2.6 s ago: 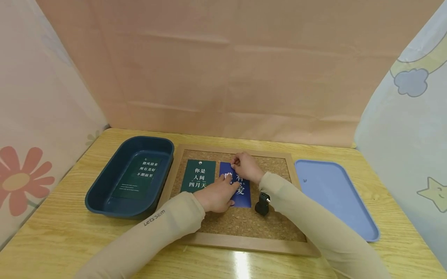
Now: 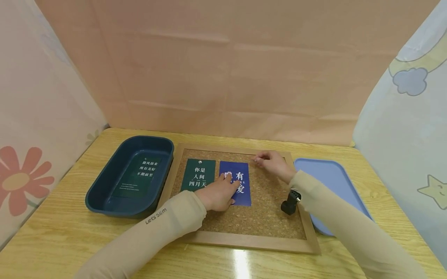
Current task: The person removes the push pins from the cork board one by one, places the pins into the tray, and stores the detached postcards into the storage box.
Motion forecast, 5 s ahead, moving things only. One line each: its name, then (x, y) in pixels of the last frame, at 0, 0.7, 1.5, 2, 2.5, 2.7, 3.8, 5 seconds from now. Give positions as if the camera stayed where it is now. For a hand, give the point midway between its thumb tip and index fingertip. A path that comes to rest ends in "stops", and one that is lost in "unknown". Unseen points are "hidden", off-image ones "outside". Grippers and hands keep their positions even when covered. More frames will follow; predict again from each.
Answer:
small silver push pin: (254, 160) (268, 161) (283, 161) (289, 161) (298, 163) (300, 163) hidden (298, 168)
right hand: (258, 161) (273, 161) (287, 162) (295, 161) (304, 164) (304, 166) (298, 161) (249, 167)

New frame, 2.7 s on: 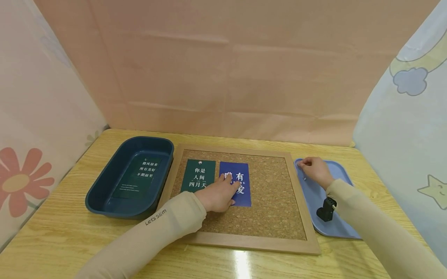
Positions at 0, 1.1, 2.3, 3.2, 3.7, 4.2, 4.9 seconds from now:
right hand: (304, 167) (298, 161) (249, 168) stops

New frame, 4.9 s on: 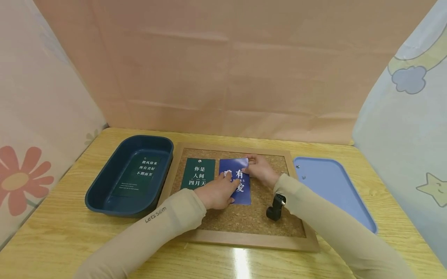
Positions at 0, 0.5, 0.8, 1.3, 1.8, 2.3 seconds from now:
left hand: (240, 193) (236, 194) (224, 191) (212, 188) (194, 182) unknown

